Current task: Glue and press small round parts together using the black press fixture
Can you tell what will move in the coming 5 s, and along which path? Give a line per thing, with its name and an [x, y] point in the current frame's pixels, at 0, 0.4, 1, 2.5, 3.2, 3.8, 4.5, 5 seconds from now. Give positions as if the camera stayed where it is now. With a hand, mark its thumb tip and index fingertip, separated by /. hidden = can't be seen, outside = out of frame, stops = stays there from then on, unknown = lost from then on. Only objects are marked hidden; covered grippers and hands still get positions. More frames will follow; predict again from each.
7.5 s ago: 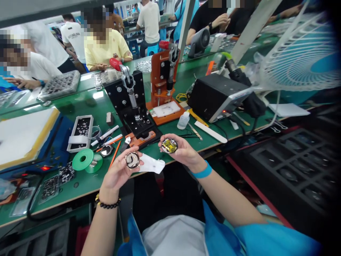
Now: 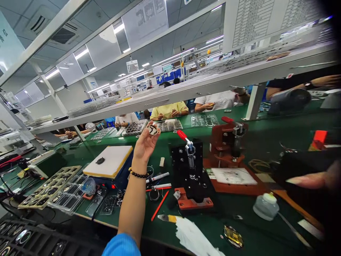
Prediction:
round rose-gold watch case: [153, 130] [162, 136] [180, 144] [172, 142] [185, 143] [185, 142] [186, 144] [185, 146]
left hand: [147, 128]/[151, 123] [159, 135]/[163, 126] [180, 144]/[182, 133] [164, 136]/[178, 134] [186, 150]/[188, 136] [190, 149]/[184, 133] [191, 152]/[187, 135] [182, 141]/[188, 136]

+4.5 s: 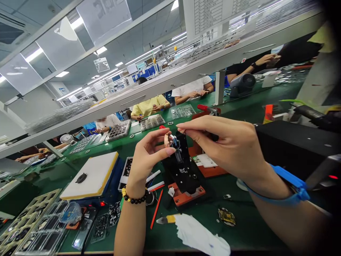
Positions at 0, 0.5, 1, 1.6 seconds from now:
round rose-gold watch case: [169, 141] [169, 143] [193, 162] [245, 229]
left hand: [175, 149]/[168, 130] [164, 138]/[169, 131] [204, 180]/[199, 145] [241, 229]/[253, 228]
right hand: [188, 131]/[176, 130] [199, 121]/[189, 121] unknown

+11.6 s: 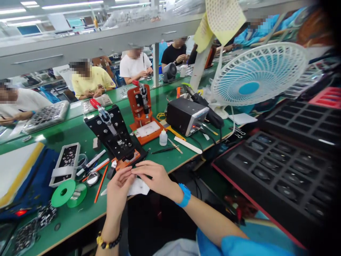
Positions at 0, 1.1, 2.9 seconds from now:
right hand: [138, 173]/[131, 173] [163, 161]/[159, 160] [126, 173]/[120, 176]

